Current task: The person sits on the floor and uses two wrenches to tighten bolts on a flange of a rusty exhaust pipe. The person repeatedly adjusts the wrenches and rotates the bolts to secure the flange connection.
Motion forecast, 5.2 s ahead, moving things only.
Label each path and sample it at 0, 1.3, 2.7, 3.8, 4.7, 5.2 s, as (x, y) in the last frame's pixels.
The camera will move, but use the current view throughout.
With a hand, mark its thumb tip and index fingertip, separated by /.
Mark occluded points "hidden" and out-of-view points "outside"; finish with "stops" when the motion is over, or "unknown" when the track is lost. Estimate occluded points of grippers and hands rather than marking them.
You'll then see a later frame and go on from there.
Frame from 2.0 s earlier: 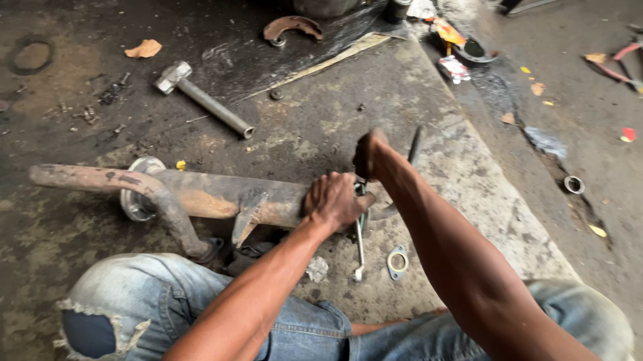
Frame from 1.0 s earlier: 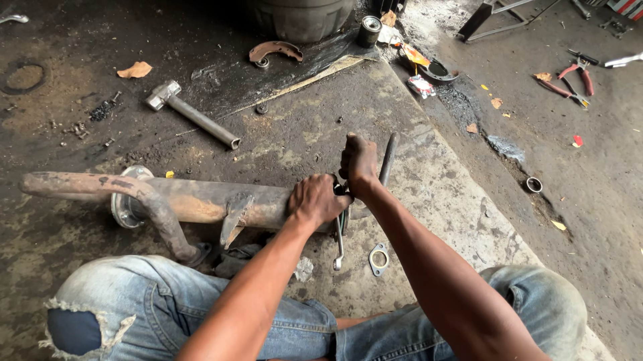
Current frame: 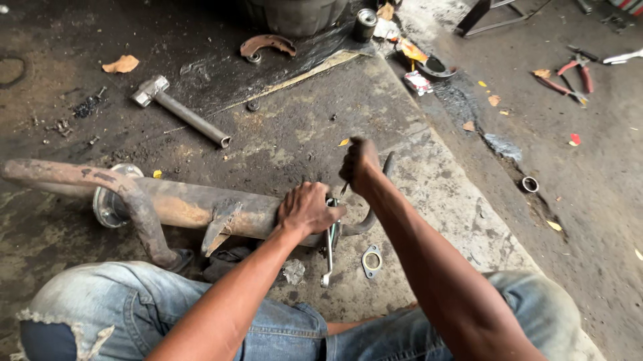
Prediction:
long silver offset ring wrench: (329, 249) (313, 250) (338, 159) (295, 252) (330, 161) (332, 160)
short metal combination wrench: (346, 185) (350, 200) hidden (343, 202) hidden hidden
left hand: (338, 205)/(321, 209) (312, 240)/(328, 229) (335, 176)/(341, 168) (305, 242)/(313, 251) (329, 161)/(334, 141) (331, 151)/(322, 119)
right hand: (352, 138)/(361, 154) (356, 165)/(362, 184) (351, 154)/(344, 166) (348, 161)/(358, 174) (350, 161)/(352, 172) (351, 159)/(352, 172)

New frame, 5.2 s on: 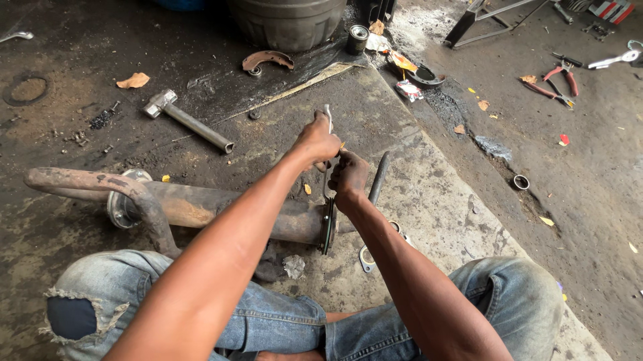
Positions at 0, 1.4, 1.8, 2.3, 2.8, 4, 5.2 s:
rusty exhaust pipe with flange: (203, 206) (203, 206) (203, 206) (203, 206) (198, 222) (203, 212) (203, 212)
long silver offset ring wrench: (327, 152) (329, 147) (330, 149) (329, 155) (319, 198) (289, 203) (327, 149)
short metal combination wrench: hidden hidden hidden hidden hidden (339, 196) (348, 170)
left hand: (325, 143)/(317, 116) (332, 142)/(336, 135) (331, 144)/(337, 136) (330, 156)/(334, 150) (327, 202)/(324, 198) (292, 202)/(294, 196) (335, 130)/(333, 146)
right hand: (344, 152)/(346, 164) (347, 153)/(342, 159) (346, 158)/(340, 163) (343, 162)/(335, 167) (343, 168)/(339, 173) (347, 157)/(354, 173) (349, 149)/(356, 170)

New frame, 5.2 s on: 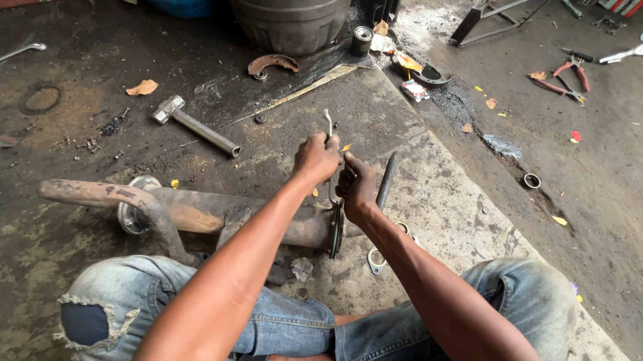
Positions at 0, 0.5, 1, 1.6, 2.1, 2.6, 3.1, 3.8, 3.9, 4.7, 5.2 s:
long silver offset ring wrench: (330, 155) (332, 158) (332, 164) (322, 202) (313, 234) (304, 187) (339, 155) (337, 160) (339, 162) (331, 167) (327, 179)
short metal combination wrench: (350, 175) hidden hidden hidden (338, 201) (346, 200) (351, 175) hidden hidden hidden hidden
left hand: (336, 138)/(335, 153) (339, 141)/(335, 162) (338, 155)/(331, 173) (332, 209)/(328, 210) (319, 229)/(321, 233) (308, 182)/(311, 181) (343, 152)/(338, 133) (343, 155)/(344, 160) (345, 156)/(345, 160) (327, 128)/(327, 173) (318, 155)/(331, 194)
right hand: (350, 155)/(357, 175) (348, 166)/(342, 173) (347, 168)/(340, 176) (343, 166)/(342, 173) (333, 159)/(340, 171) (348, 153)/(353, 174) (355, 149)/(350, 166) (351, 150)/(344, 159) stops

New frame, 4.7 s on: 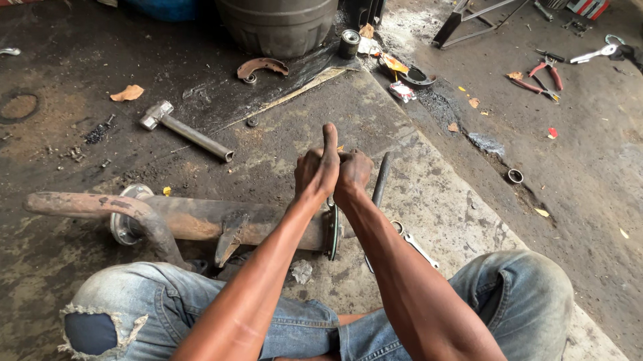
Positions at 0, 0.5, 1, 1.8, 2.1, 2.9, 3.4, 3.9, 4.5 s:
rusty exhaust pipe with flange: (209, 220) (209, 220) (209, 220) (206, 245) (209, 244) (205, 235) stops
long silver offset ring wrench: (331, 165) (327, 177) (324, 202) (322, 229) (318, 221) (318, 155) (320, 157) (324, 155) (322, 159)
left hand: (326, 128)/(326, 172) (319, 154)/(331, 193) (321, 183)/(331, 210) (328, 233)/(334, 228) (322, 218)/(327, 219) (318, 142)/(320, 140) (319, 139)/(316, 136) (325, 130)/(324, 144) (313, 112)/(323, 133)
right hand: (343, 153)/(340, 159) (346, 153)/(341, 155) (349, 158)/(346, 162) (325, 152)/(339, 166) (323, 155)/(330, 166) (334, 152)/(327, 152) (334, 149)/(333, 153) (330, 153)/(332, 158) (334, 155)/(332, 156)

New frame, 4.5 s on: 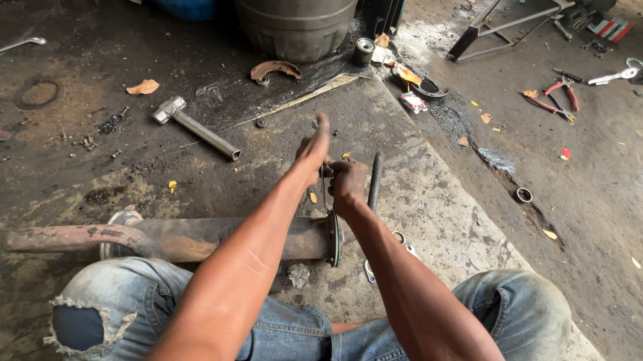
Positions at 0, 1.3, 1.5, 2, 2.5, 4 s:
left hand: (316, 121)/(325, 142) (309, 115)/(315, 132) (309, 115)/(315, 135) (308, 116)/(314, 145) (308, 123)/(315, 151) (310, 126)/(319, 152)
right hand: (335, 165)/(333, 165) (336, 166)/(338, 168) (335, 166)/(334, 168) (339, 167)/(341, 168) (339, 156)/(343, 171) (344, 147)/(343, 153)

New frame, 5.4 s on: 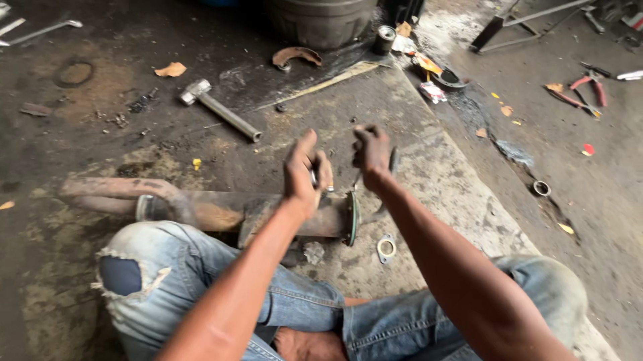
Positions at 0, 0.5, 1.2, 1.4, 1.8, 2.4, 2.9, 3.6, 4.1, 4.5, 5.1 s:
long silver offset ring wrench: (314, 178) (328, 182) (328, 172) (334, 168) (350, 171) (340, 170) (341, 160) (335, 158) stops
short metal combination wrench: (358, 176) (369, 197) (366, 202) (371, 207) (375, 193) (373, 187) (374, 209) (380, 198) (375, 228) (379, 229) (384, 221)
left hand: (309, 134)/(317, 172) (315, 116)/(320, 157) (310, 108)/(313, 138) (326, 107)/(322, 131) (356, 129)/(347, 141) (351, 202)/(354, 188) (349, 193)/(352, 182) stops
right hand: (360, 129)/(359, 133) (387, 154)/(392, 175) (370, 178)/(367, 185) (362, 213)/(366, 207) (363, 204)/(362, 201) (366, 193)/(364, 186) (367, 214)/(363, 207) (365, 210)/(368, 205) (367, 220)/(358, 214) (372, 225)/(361, 215) (374, 223)/(363, 212)

